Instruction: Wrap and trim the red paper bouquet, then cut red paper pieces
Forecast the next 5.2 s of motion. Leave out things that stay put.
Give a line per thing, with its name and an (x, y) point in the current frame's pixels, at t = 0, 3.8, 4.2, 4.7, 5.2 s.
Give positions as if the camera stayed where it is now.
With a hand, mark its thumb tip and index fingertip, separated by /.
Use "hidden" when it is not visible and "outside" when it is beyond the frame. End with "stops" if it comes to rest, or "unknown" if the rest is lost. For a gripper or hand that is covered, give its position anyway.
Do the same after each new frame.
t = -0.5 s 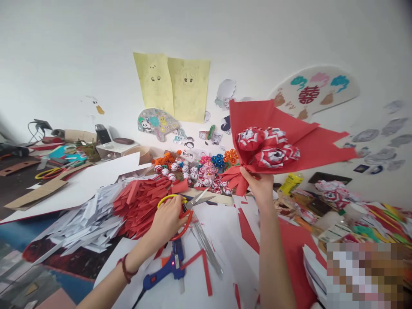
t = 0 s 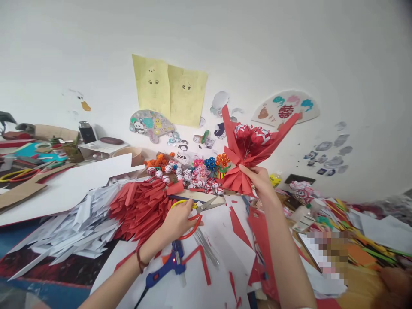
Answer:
red paper flower bouquet: (250, 150) (222, 179) (219, 179) (219, 179) hidden
scissors with red and yellow handles: (196, 211) (227, 242) stops
left hand: (203, 221)/(194, 208) (227, 258)/(229, 247) (223, 264)/(224, 252) (222, 267)/(221, 257) (221, 271)/(222, 261)
right hand: (240, 166)/(239, 169) (215, 187)/(215, 183) (212, 194)/(212, 189) (212, 195)/(212, 190) unknown

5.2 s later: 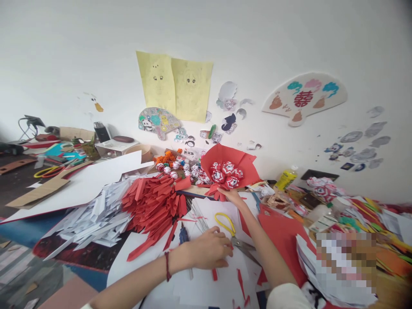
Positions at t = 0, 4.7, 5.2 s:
left hand: (228, 268)/(229, 258) (216, 199)/(216, 194) (219, 193)/(221, 196)

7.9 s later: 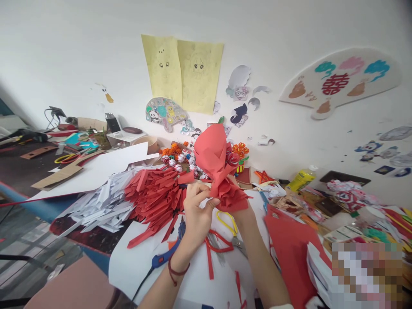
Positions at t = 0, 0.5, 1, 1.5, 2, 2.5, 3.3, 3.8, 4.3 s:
red paper flower bouquet: hidden hidden (242, 156) (235, 170) (231, 165) (234, 169) stops
left hand: (220, 194)/(219, 201) (221, 198)/(218, 196) (196, 211)/(197, 206) (188, 215)/(191, 213) (191, 220)/(194, 219) (190, 222)/(194, 221) (191, 222)/(194, 222) (194, 224)/(197, 224) (195, 224)/(197, 224)

